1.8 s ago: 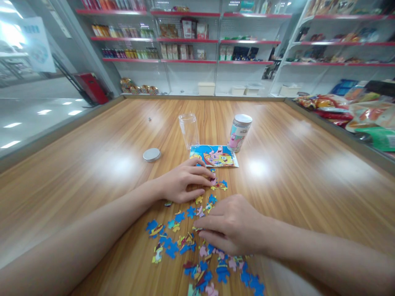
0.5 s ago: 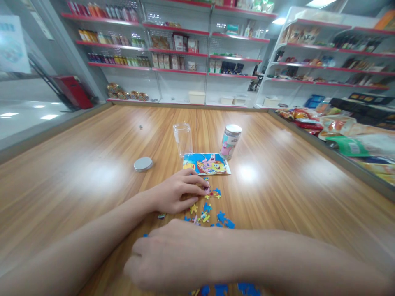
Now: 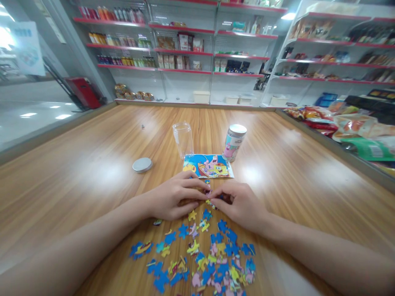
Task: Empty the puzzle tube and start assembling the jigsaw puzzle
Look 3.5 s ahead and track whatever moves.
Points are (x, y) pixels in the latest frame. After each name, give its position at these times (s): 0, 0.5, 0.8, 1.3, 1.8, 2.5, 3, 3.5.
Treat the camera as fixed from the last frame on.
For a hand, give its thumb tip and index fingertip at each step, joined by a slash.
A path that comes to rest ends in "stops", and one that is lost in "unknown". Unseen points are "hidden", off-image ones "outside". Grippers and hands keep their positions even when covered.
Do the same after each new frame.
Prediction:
right hand: (215, 200)/(212, 199) (219, 208)/(211, 201) (219, 209)/(216, 204) (223, 209)/(217, 201) (224, 209)/(222, 203) (224, 208)/(214, 196) (223, 208)/(214, 195) (223, 208)/(212, 197)

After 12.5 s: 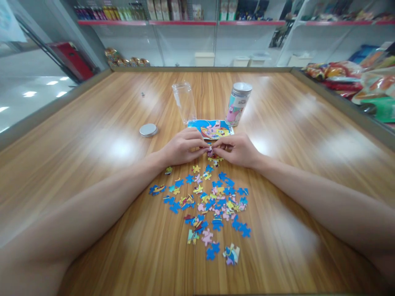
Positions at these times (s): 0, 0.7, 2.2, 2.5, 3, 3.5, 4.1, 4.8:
left hand: (207, 150)/(208, 149) (203, 154)/(205, 154) (206, 162)/(216, 160) (206, 166)/(217, 162) (198, 148)/(205, 152) (208, 166)/(216, 159) (205, 167)/(206, 168) (207, 160)/(215, 160)
right hand: (215, 150)/(212, 151) (224, 150)/(217, 151) (203, 195)/(202, 188) (205, 194)/(204, 189) (225, 154)/(221, 155) (212, 177)/(207, 177) (217, 183)/(211, 184) (210, 177)/(215, 170)

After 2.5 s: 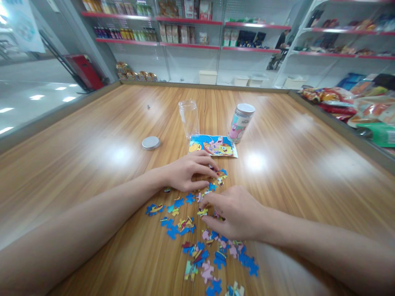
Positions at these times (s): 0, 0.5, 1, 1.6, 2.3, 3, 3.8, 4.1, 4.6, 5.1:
pale yellow and blue puzzle piece: (209, 194) (209, 194) (207, 197) (210, 202) (211, 190) (211, 189) (212, 183) stops
left hand: (209, 184)/(220, 181) (200, 164)/(208, 169) (210, 184)/(218, 177) (207, 185)/(208, 187) (209, 177)/(217, 178) (209, 174)/(217, 178) (208, 175)/(218, 178) (211, 189)/(216, 182) stops
right hand: (207, 217)/(205, 210) (228, 172)/(223, 172) (214, 197)/(209, 196) (219, 204)/(212, 204) (212, 196)/(217, 189) (215, 192)/(215, 186) (225, 179)/(219, 176) stops

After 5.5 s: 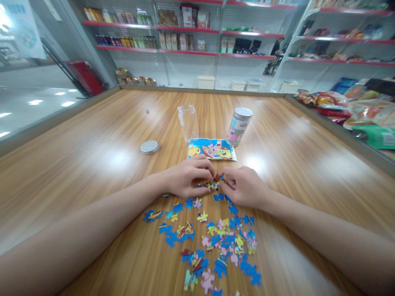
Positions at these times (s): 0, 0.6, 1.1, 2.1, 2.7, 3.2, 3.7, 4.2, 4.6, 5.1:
yellow puzzle piece with dark markings: (202, 216) (202, 216) (202, 216) (202, 216) (202, 216) (202, 216) (202, 216) (195, 220) (200, 222) (202, 220)
blue puzzle piece: (218, 197) (218, 197) (218, 197) (218, 197) (212, 212) (212, 212) (212, 212) hidden hidden hidden
blue puzzle piece: hidden hidden hidden hidden (229, 198) (222, 213) (215, 221) hidden hidden hidden
left hand: (210, 191)/(213, 187) (209, 192)/(209, 189) (198, 185)/(210, 191) stops
right hand: (223, 183)/(220, 181) (223, 184)/(221, 182) (223, 186)/(219, 188) (231, 194)/(224, 201) (238, 193)/(235, 202) (239, 207)/(227, 218) (232, 205)/(210, 206) (217, 223)/(203, 222) (207, 225)/(205, 220) (207, 226)/(206, 215)

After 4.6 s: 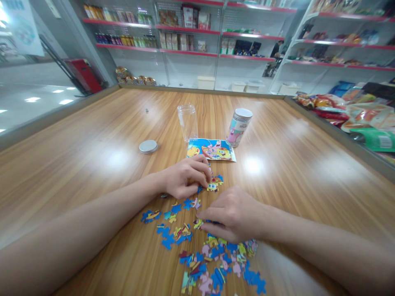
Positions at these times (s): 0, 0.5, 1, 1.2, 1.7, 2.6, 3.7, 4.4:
yellow puzzle piece with dark markings: (198, 223) (200, 221) (216, 189) (217, 183) (218, 180) (219, 182) (220, 186) (221, 188)
left hand: (198, 187)/(206, 194) (198, 187)/(206, 193) (197, 187)/(206, 194) (196, 187)/(206, 193) (197, 186)/(206, 193) (197, 186)/(206, 193) (199, 189)/(217, 192) (197, 190)/(218, 188)
right hand: (206, 227)/(203, 221) (205, 227)/(205, 216) (219, 194)/(223, 195) (223, 182)/(226, 182) (222, 183)/(220, 180) (223, 186)/(225, 183) (224, 191)/(232, 189) (224, 192)/(225, 187)

